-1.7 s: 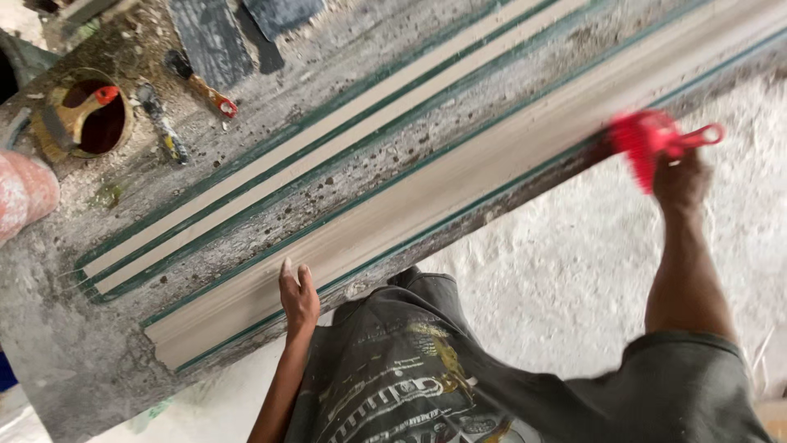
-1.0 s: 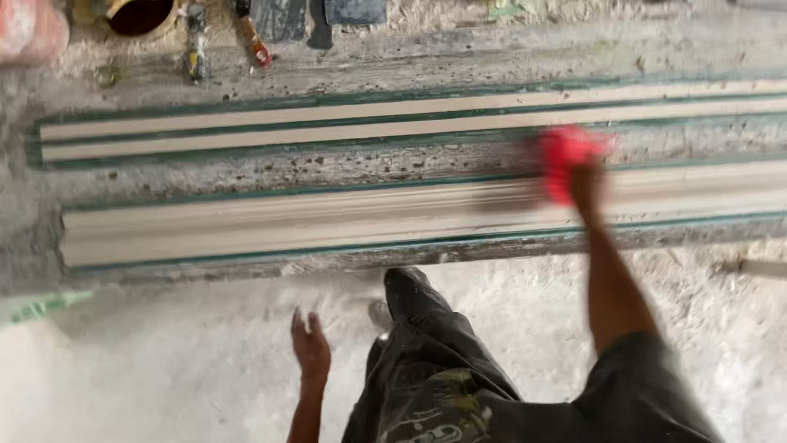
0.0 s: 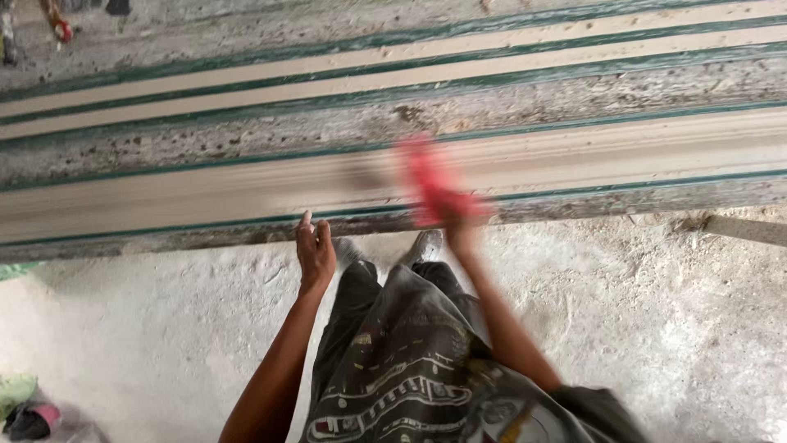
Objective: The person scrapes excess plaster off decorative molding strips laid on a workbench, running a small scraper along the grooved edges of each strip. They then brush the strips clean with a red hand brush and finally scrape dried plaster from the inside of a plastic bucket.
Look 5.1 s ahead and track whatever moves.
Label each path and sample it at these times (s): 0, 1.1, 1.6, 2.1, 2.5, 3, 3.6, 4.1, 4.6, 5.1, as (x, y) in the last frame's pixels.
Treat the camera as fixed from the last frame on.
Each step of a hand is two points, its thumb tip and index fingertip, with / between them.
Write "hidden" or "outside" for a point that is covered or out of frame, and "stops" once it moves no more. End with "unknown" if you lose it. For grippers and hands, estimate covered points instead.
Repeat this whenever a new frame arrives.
red hand brush: (433, 182) (433, 116) (345, 8) (483, 41) outside (377, 2) (430, 2) outside (712, 50) (433, 125)
left hand: (325, 218)/(306, 207) (319, 164)/(277, 162) (345, 178)/(289, 162) (311, 148)/(268, 137) (334, 169)/(288, 152) (328, 175)/(284, 160) (303, 177)/(258, 168) (365, 158)/(325, 146) (373, 151)/(339, 134) (382, 153)/(357, 135)
right hand: (445, 191)/(453, 170) (456, 104)/(443, 96) outside (483, 34)/(490, 13) outside outside/(395, 3) outside outside (717, 44)/(738, 30) (458, 126)/(459, 124)

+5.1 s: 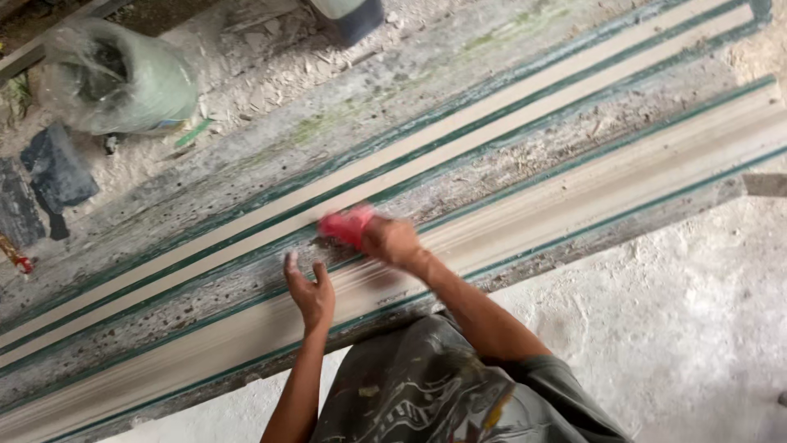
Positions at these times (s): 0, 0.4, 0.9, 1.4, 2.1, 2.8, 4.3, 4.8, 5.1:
red hand brush: (349, 226) (676, 112) (456, 185) (398, 191) (681, 123) (591, 247) (658, 177) (719, 184) (754, 139)
left hand: (318, 259)/(292, 250) (308, 280)/(283, 273) (286, 279)/(259, 273) (280, 297)/(254, 293) (303, 301)/(283, 295) (324, 322)/(306, 315) (447, 257)/(422, 247) (440, 268)/(414, 259) (448, 261)/(423, 254)
right hand: (372, 220)/(374, 215) (667, 103)/(675, 88) (473, 199)/(466, 176) (413, 207)/(414, 203) (662, 145)/(668, 122) (594, 251)/(602, 246) (689, 182)/(680, 179) (740, 179)/(741, 176) (756, 149)/(755, 144)

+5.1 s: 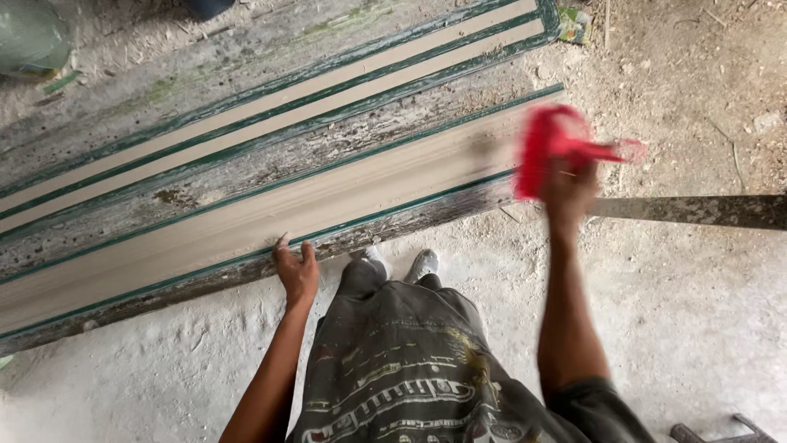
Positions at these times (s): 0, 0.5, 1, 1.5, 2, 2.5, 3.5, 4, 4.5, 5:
red hand brush: (556, 148) (564, 106) (300, 156) (608, 29) (220, 93) outside (450, 4) outside outside outside
left hand: (306, 238)/(286, 230) (338, 211)/(298, 196) (347, 216)/(298, 205) (344, 194)/(302, 213) (357, 194)/(306, 200) (351, 175)/(309, 182) unknown
right hand: (557, 156)/(558, 153) (570, 91)/(582, 79) (337, 151)/(327, 135) (601, 29)/(608, 31) (232, 87)/(239, 80) outside (467, 13)/outside (582, 3)/(585, 0) outside outside

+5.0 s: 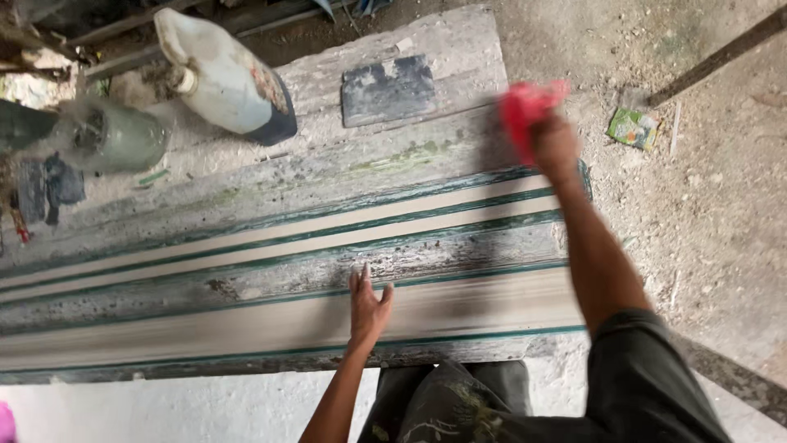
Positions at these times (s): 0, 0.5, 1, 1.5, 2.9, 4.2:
red hand brush: (526, 113) (559, 186) (612, 242) (257, 364) (169, 162) hidden
left hand: (391, 284)/(364, 262) (383, 320)/(359, 297) (384, 312)/(364, 287) (221, 360)/(246, 350) (131, 429)/(151, 431) outside/(2, 341)
right hand: (527, 116)/(528, 114) (572, 184)/(574, 181) (603, 263)/(619, 264) (256, 361)/(269, 364) (176, 171)/(175, 168) outside

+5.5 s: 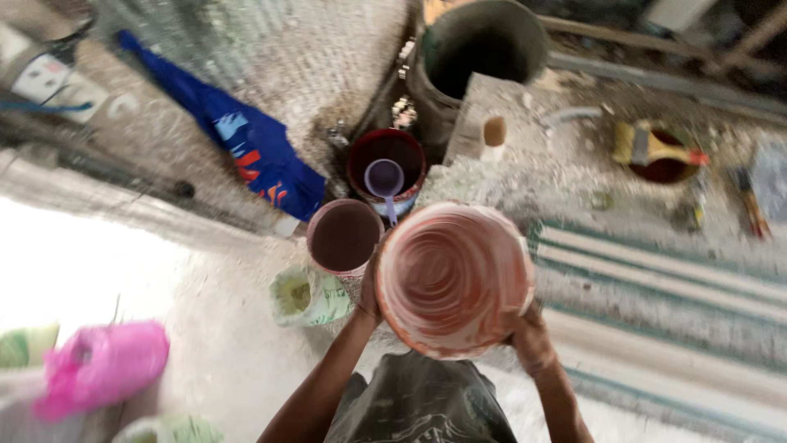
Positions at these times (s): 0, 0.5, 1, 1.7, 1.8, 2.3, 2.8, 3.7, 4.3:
orange plastic bucket: (454, 281) (382, 344) (341, 397) outside (323, 437) (314, 434) (311, 389) (265, 377) (238, 427)
left hand: (374, 248)/(392, 233) (353, 303)/(363, 280) (254, 333)/(292, 319) (256, 430)/(283, 404) (226, 379)/(253, 360) (175, 391)/(215, 366) (137, 365)/(178, 340) (129, 371)/(163, 332) (200, 408)/(206, 368)
right hand: (512, 314)/(511, 294) (436, 333)/(446, 309) (427, 428)/(427, 391) outside outside outside outside outside (303, 394)/(289, 389)

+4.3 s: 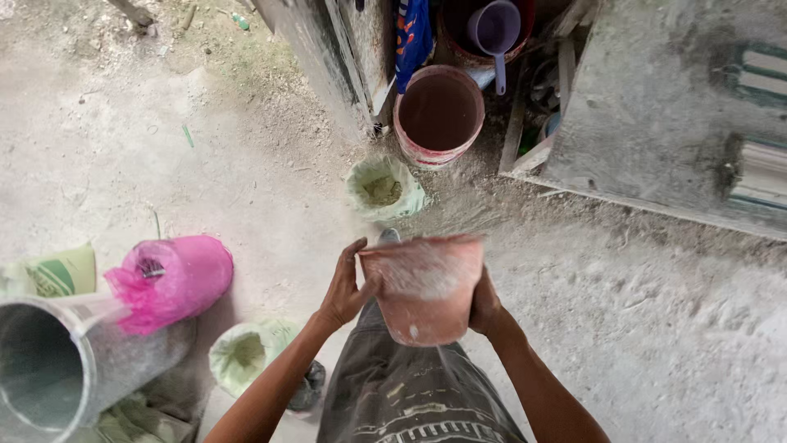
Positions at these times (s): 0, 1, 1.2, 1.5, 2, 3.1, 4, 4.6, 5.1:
orange plastic bucket: (423, 288) (383, 200) (388, 165) (393, 163) (476, 152) (624, 136) (571, 114) (594, 106) (625, 139)
small plaster-stained brush with yellow handle: hidden hidden hidden hidden hidden outside outside outside (665, 178)
left hand: (376, 274)/(361, 238) (328, 184)/(346, 197) (325, 163)/(343, 165) (326, 163)/(350, 166) (464, 219)/(467, 217) (545, 151)/(516, 103) (553, 136)/(530, 127) (588, 154)/(587, 157) (571, 159)/(571, 127)
right hand: (480, 253)/(444, 257) (487, 129)/(523, 112) (515, 195)/(595, 160) (385, 201)/(415, 161) (473, 196)/(488, 193) (643, 180)/(667, 159) outside outside (632, 217)/(638, 210)

